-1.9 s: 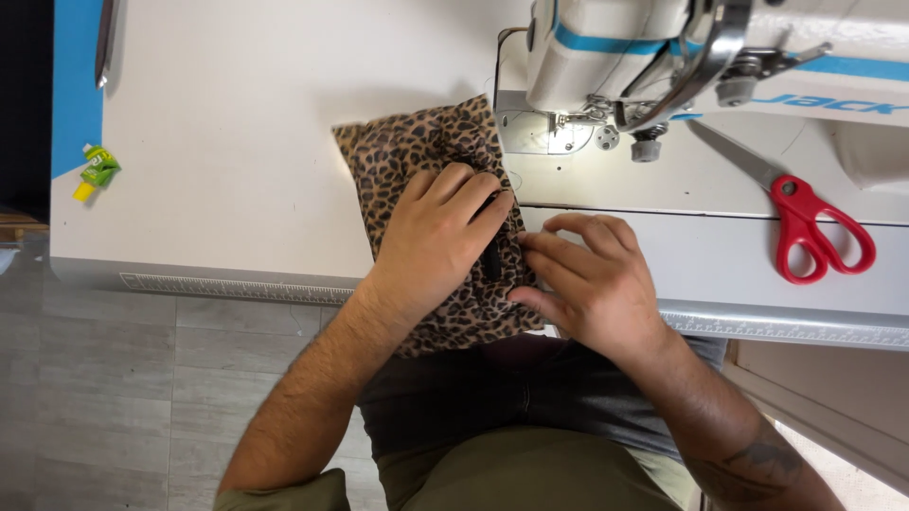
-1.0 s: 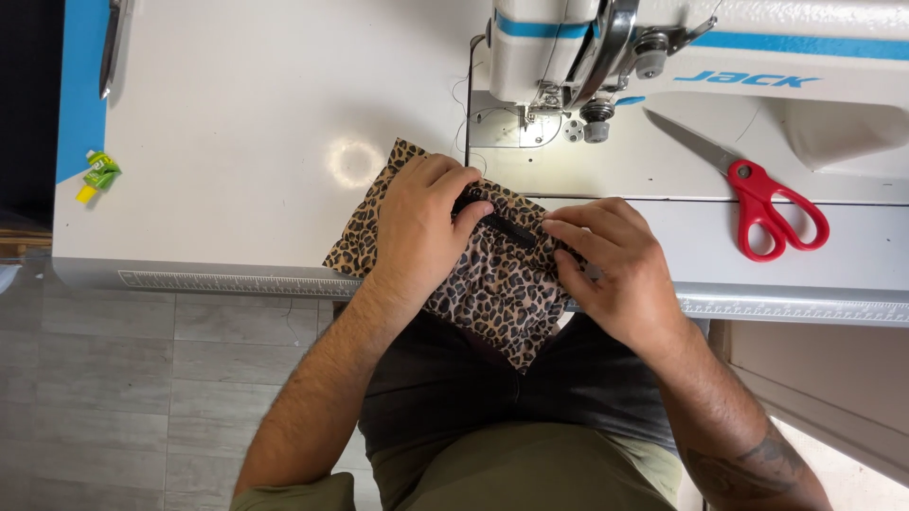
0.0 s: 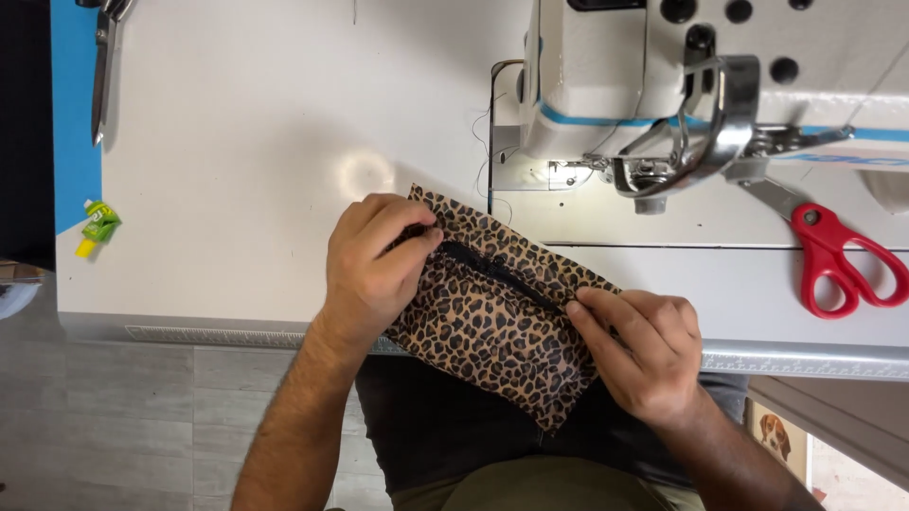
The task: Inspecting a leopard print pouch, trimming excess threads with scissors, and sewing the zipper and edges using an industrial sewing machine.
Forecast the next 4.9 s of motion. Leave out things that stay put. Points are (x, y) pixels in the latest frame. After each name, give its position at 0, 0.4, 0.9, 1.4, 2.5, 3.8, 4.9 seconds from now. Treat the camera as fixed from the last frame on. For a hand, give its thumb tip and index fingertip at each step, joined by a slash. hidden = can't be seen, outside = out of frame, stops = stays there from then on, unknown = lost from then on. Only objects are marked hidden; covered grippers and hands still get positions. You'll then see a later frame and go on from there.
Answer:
leopard print zipper pouch: (490, 305) (490, 301) (488, 308) (480, 313) (430, 269) (430, 256) (444, 256)
left hand: (436, 222)/(436, 236) (432, 212)/(436, 225) (432, 230)/(423, 211) (577, 434)/(588, 420) (428, 362)/(453, 337) (450, 362)/(467, 348) (504, 249)/(497, 260)
right hand: (589, 316)/(573, 306) (587, 299)/(574, 290) (586, 302)/(576, 292) (593, 310)/(575, 300) (525, 327)/(514, 300) (526, 301)/(515, 284) (531, 298)/(523, 287)

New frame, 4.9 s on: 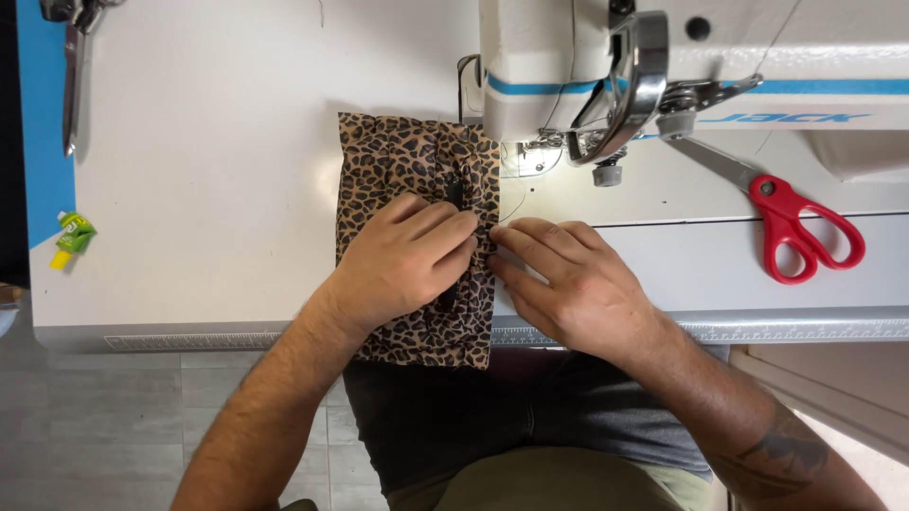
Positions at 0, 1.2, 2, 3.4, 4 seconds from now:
left hand: (473, 230)/(467, 242) (471, 220)/(471, 234) (460, 216)/(457, 216) (456, 231)/(464, 237) (459, 234)/(466, 235)

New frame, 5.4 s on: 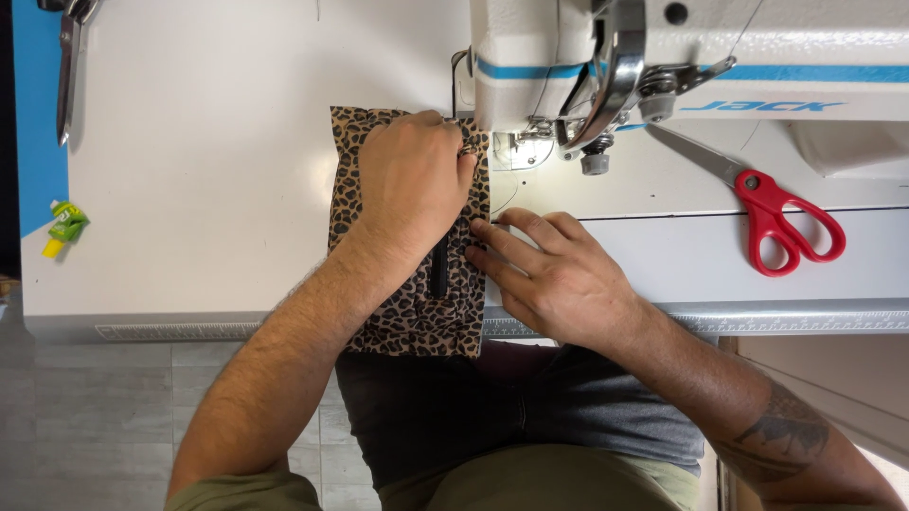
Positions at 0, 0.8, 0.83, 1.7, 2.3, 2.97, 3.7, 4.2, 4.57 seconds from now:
leopard print zipper pouch: (409, 231) (406, 230) (405, 231) (404, 231) (406, 230) (410, 241) (448, 226) (453, 206) (455, 202)
left hand: (474, 155)/(450, 157) (462, 294)/(447, 303) (464, 296)/(446, 305) (458, 307)/(437, 318) (471, 297)/(467, 268) (443, 65)/(429, 64) (509, 137)/(485, 110) (506, 108)/(485, 105) (503, 103)/(480, 104)
right hand: (495, 273)/(471, 249) (485, 271)/(466, 246) (485, 272)/(465, 246) (492, 274)/(467, 243) (496, 274)/(474, 247) (498, 277)/(473, 250) (534, 250)/(509, 222) (543, 243)/(518, 208) (545, 247)/(522, 201)

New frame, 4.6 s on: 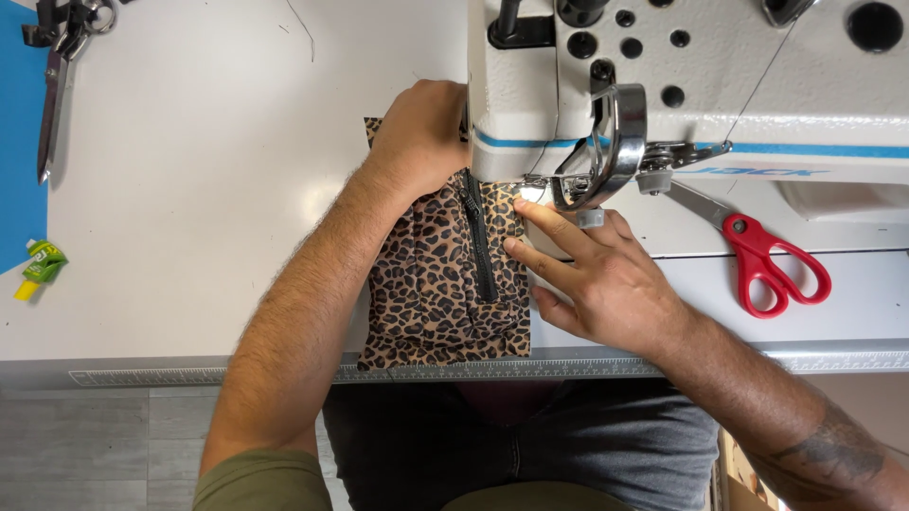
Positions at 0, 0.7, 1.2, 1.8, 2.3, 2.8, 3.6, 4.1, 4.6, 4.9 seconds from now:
leopard print zipper pouch: (446, 243) (450, 222) (449, 211) (447, 208) (447, 206) (445, 204) stops
left hand: (493, 145)/(471, 147) (457, 112)/(459, 125) (456, 103)/(458, 116) (455, 101)/(455, 110) (463, 133)/(450, 105) (513, 303)/(510, 249) (517, 298)/(509, 247) (498, 286)/(511, 258) (508, 269)/(504, 273) (508, 273)/(514, 279)
right hand: (537, 288)/(513, 244) (544, 284)/(516, 227) (543, 283)/(515, 220) (542, 285)/(513, 218) (539, 285)/(515, 217) (539, 285)/(512, 221) (539, 275)/(527, 237) (537, 285)/(526, 278) (532, 292)/(519, 284) (532, 288)/(521, 286)

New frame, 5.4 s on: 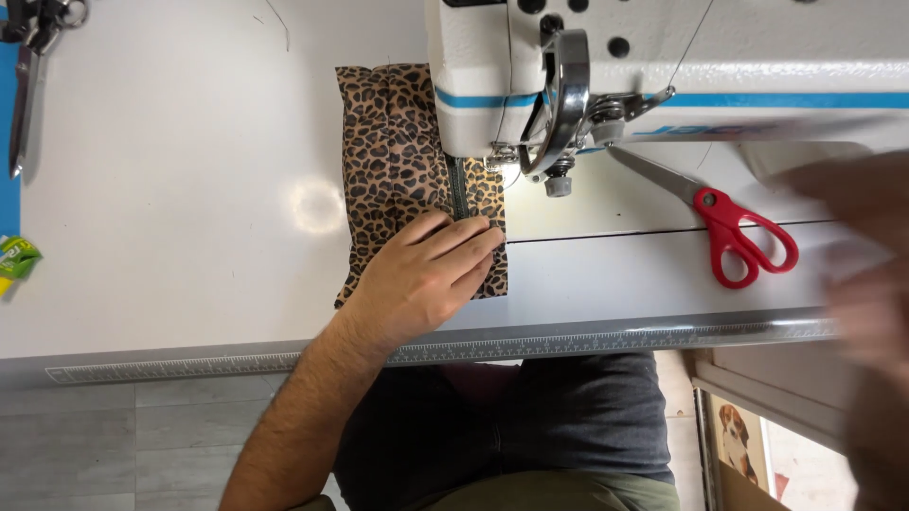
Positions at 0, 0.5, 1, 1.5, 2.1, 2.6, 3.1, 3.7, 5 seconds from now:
leopard print zipper pouch: (425, 183) (420, 179) (419, 176) (419, 168) (402, 198) (410, 182) stops
right hand: (594, 273)/(571, 268) (638, 215)/(622, 210) (639, 243)/(628, 236) (629, 171)/(620, 164) (499, 267)/(478, 246) (503, 252)/(481, 232) stops

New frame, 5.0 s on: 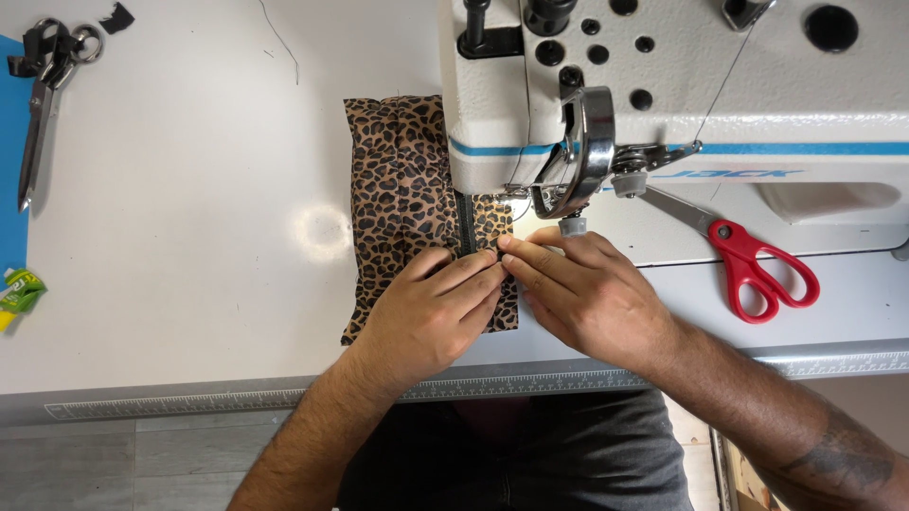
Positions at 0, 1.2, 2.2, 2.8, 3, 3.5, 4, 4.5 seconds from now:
right hand: (524, 286)/(500, 258) (557, 266)/(561, 228) (553, 265)/(552, 231) (556, 264)/(554, 226) (556, 264)/(555, 226) (557, 264)/(555, 225) (556, 262)/(557, 224) (551, 262)/(554, 230)

